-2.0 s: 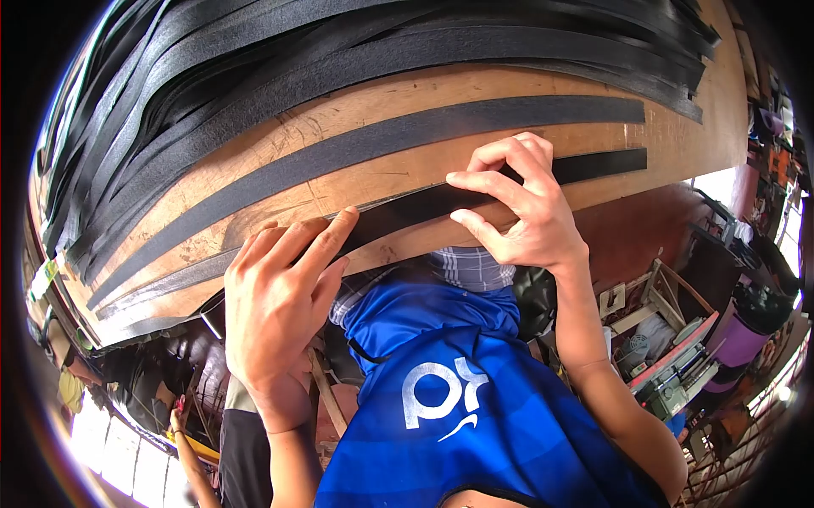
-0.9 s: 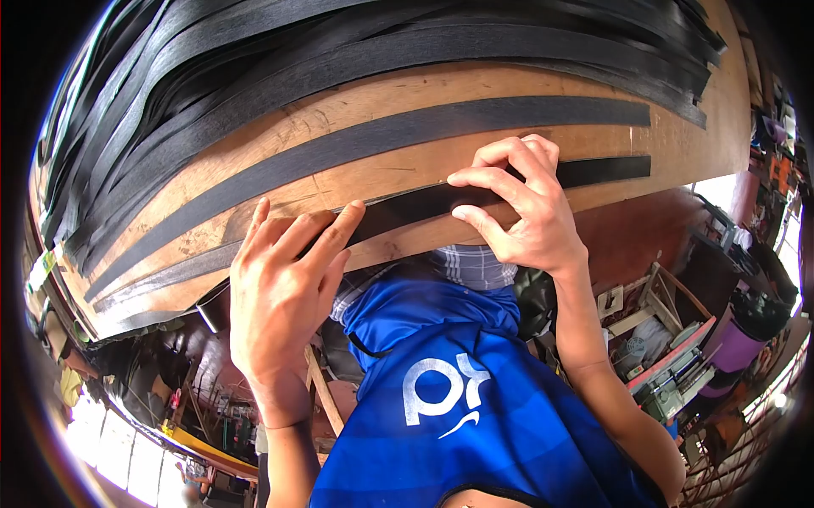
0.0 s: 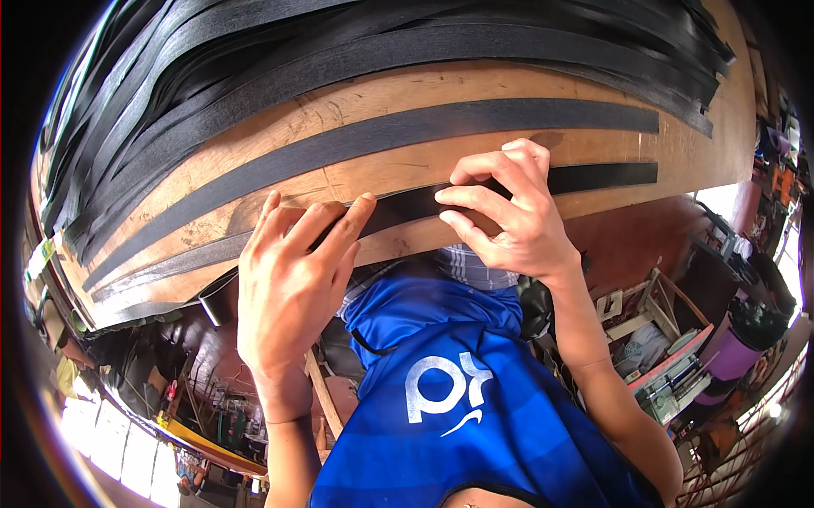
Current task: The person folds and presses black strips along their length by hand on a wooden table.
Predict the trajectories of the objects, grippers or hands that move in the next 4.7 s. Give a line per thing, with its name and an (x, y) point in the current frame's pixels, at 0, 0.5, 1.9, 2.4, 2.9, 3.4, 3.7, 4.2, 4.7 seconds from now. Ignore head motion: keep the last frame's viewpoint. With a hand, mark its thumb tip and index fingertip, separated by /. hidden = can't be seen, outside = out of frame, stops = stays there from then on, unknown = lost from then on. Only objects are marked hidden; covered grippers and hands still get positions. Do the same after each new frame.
long black layered strip: (403, 207) (395, 208) (389, 205) (417, 199) (409, 201) (414, 200) (420, 198) stops
left hand: (346, 248)/(369, 195) (345, 248)/(371, 195) (352, 236)/(372, 187) (398, 217)/(401, 182) (395, 216)/(397, 182) (393, 221)/(399, 184) (393, 219)/(400, 184) (397, 218)/(410, 200) (400, 214)/(398, 207)
right hand: (449, 215)/(447, 201) (438, 220)/(423, 206) (418, 216)/(411, 202) (432, 212)/(419, 185) (424, 211)/(415, 175) (424, 217)/(410, 174) (434, 215)/(418, 167) (438, 215)/(431, 187) (418, 251)/(437, 172)

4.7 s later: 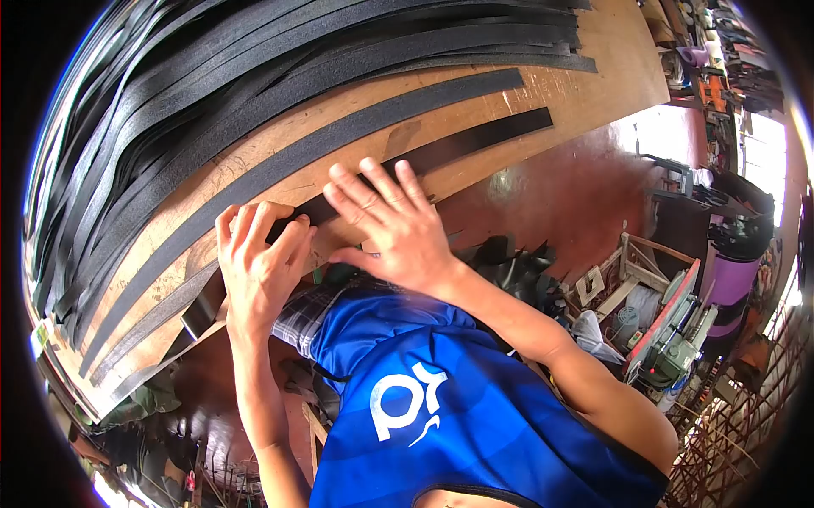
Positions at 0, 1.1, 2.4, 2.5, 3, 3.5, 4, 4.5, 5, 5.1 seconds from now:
long black layered strip: (318, 210) (296, 221) (319, 214) (319, 213) (311, 216) (310, 215) (304, 219) (302, 220) (289, 230) (286, 230)
left hand: (308, 232)/(301, 224) (272, 286)/(255, 244) (253, 293)/(238, 242) (253, 291)/(239, 241) (250, 291)/(241, 242) (253, 288)/(246, 239) (253, 290)/(246, 239) (256, 285)/(249, 234) stops
right hand: (333, 261)/(326, 188) (306, 239)/(283, 200) (387, 195)/(380, 166) (387, 195)/(379, 165) (377, 198)/(369, 180) (378, 197)/(370, 182) (365, 204)/(357, 189) (371, 210)/(355, 192) (338, 228)/(313, 212) (336, 227)/(314, 212)

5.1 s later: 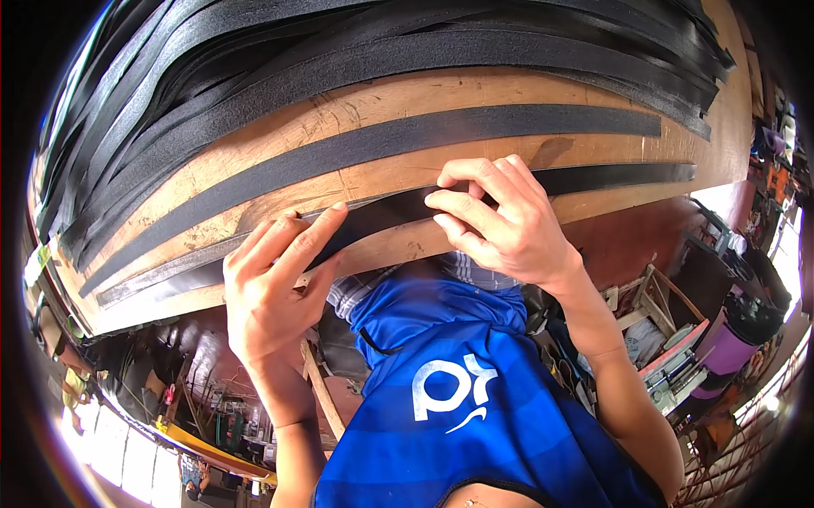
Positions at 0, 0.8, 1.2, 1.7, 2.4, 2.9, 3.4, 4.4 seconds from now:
long black layered strip: (392, 211) (377, 213) (371, 213) (362, 214) (396, 216) (397, 223) (394, 210) (382, 212)
left hand: (330, 260)/(338, 206) (332, 255)/(346, 201) (333, 254)/(342, 200) (334, 251)/(345, 198) (324, 259)/(329, 214) (336, 272)/(330, 218) (333, 254)/(343, 230) (333, 253)/(341, 227)
right hand: (447, 219)/(435, 201) (430, 227)/(418, 209) (416, 223)/(403, 207) (397, 227)/(384, 210) (472, 210)/(468, 197) (460, 218)/(454, 203) (460, 210)/(454, 201) (446, 211)/(435, 201)

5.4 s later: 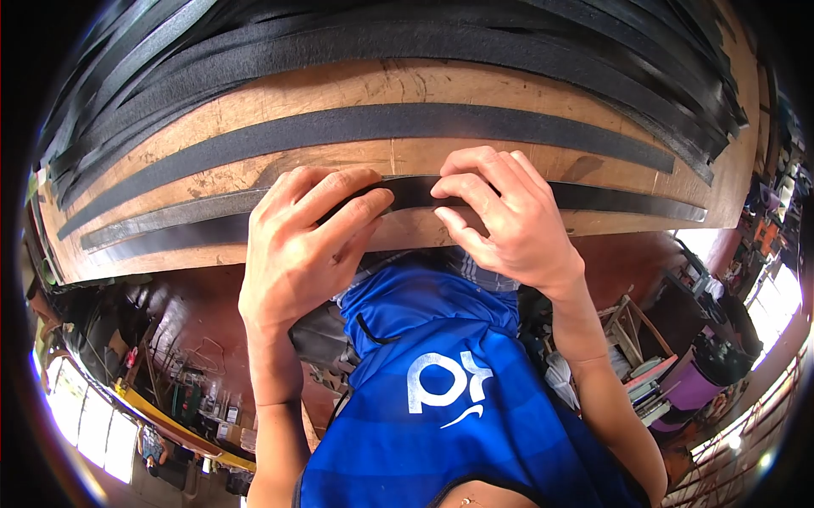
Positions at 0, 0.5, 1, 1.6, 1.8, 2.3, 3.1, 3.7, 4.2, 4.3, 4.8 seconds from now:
long black layered strip: (410, 192) (402, 192) (406, 189) (406, 185) (412, 188) (462, 183) (486, 187) (515, 176) (444, 196) (453, 196) (464, 208)
left hand: (365, 223)/(382, 194) (365, 219)/(380, 194) (377, 214)/(388, 188) (376, 203)/(388, 186) (378, 205)/(391, 187) (373, 211)/(396, 195) (374, 201)/(401, 192) (302, 207)/(312, 162) (361, 223)/(378, 174) (374, 228)/(382, 178) (381, 244)/(399, 201)
right hand: (449, 211)/(446, 193) (436, 211)/(427, 191) (431, 204)/(424, 184) (416, 202)/(413, 164) (414, 203)/(412, 171) (390, 238)/(401, 173) (557, 197)/(602, 153) (401, 206)/(410, 168) (482, 211)/(495, 179) (496, 211)/(509, 176) (517, 220)/(527, 189)

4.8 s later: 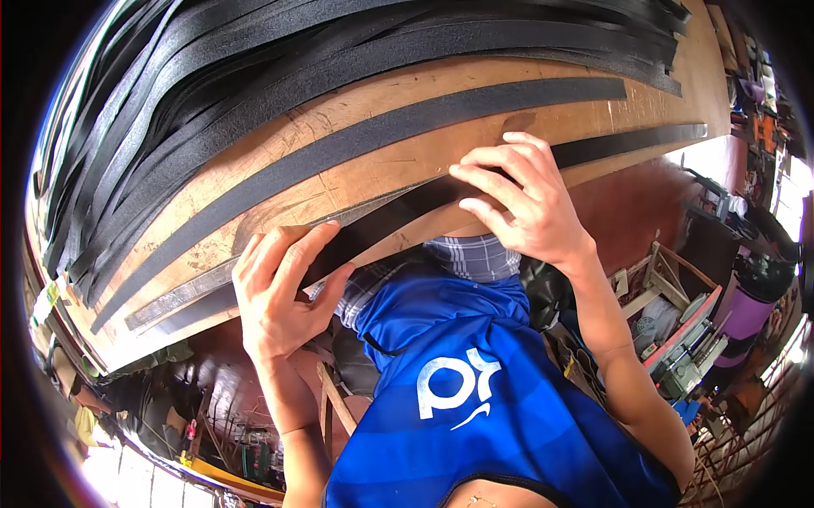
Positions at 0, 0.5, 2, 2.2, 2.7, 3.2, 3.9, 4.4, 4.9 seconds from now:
long black layered strip: (401, 211) (397, 209) (368, 216) (361, 220) (353, 221) (350, 222) (433, 181) (437, 187) (399, 195)
left hand: (341, 265)/(334, 224) (343, 262)/(336, 223) (340, 254)/(334, 216) (339, 254)/(334, 216) (342, 252)/(337, 213) (343, 254)/(336, 215) (345, 231)/(353, 222) (343, 233)/(348, 227) (353, 228)/(355, 218)
right hand: (465, 203)/(457, 172) (455, 207)/(450, 192) (405, 227)/(395, 211) (396, 228)/(387, 213) (381, 235)/(369, 221) (381, 231)/(366, 221) (361, 252)/(347, 198) (541, 170)/(556, 127) (384, 207)/(410, 171)

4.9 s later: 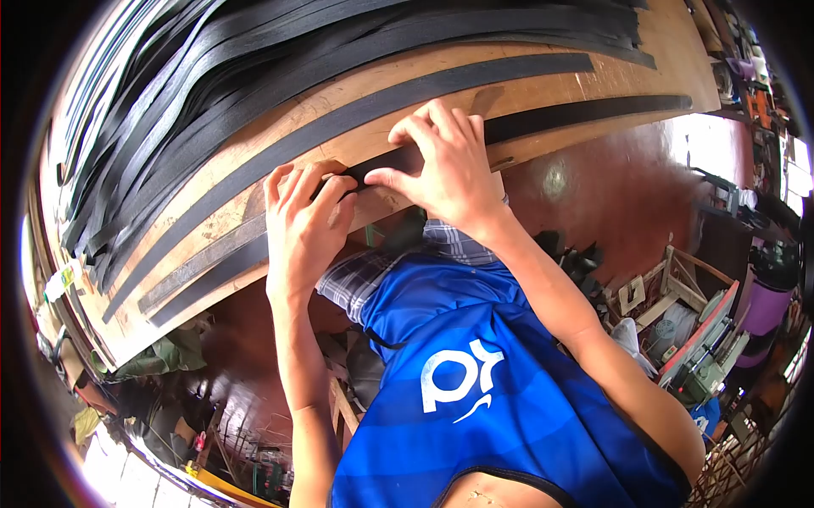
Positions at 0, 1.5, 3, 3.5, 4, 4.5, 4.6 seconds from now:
long black layered strip: (388, 164) (387, 171) (382, 174) (381, 173) (378, 174) (366, 179) (366, 178)
left hand: (349, 196)/(350, 184) (337, 220)/(336, 184) (333, 226)/(342, 189) (333, 224)/(342, 188) stops
right hand: (375, 174)/(397, 142) (449, 166)/(438, 148) (438, 167)/(431, 154) (429, 172)/(421, 158) (429, 174)/(416, 157) (404, 182)/(392, 169) (403, 183)/(391, 169)

